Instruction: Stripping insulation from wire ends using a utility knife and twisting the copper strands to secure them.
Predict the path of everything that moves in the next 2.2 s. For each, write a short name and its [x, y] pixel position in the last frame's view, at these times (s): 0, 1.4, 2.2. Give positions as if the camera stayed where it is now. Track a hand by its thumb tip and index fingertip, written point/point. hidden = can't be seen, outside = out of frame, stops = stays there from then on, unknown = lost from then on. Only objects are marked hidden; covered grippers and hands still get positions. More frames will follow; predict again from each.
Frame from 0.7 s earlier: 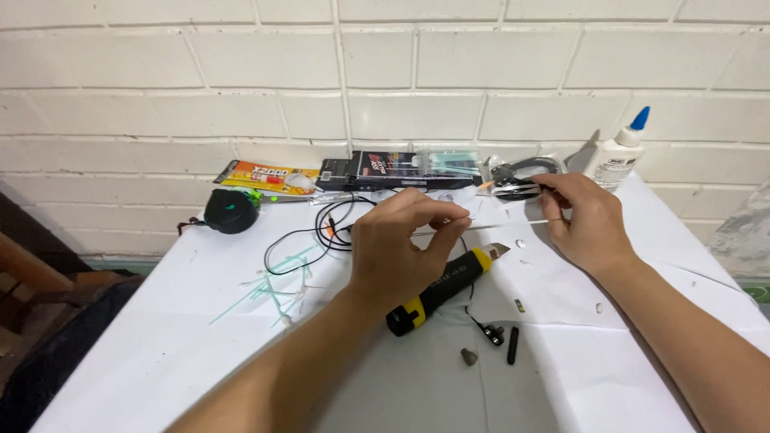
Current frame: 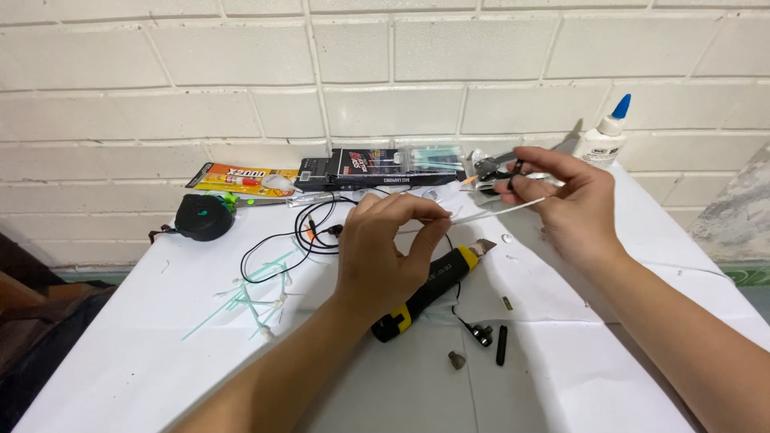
thin white wire: [491, 213] [440, 244] [440, 232]
small black plastic piece: [517, 167] [502, 252] [509, 253]
left hand: [444, 220]/[448, 216] [375, 173]/[373, 169] [328, 177]/[329, 178]
right hand: [518, 178]/[523, 148] [507, 251]/[503, 242] [512, 244]/[506, 238]

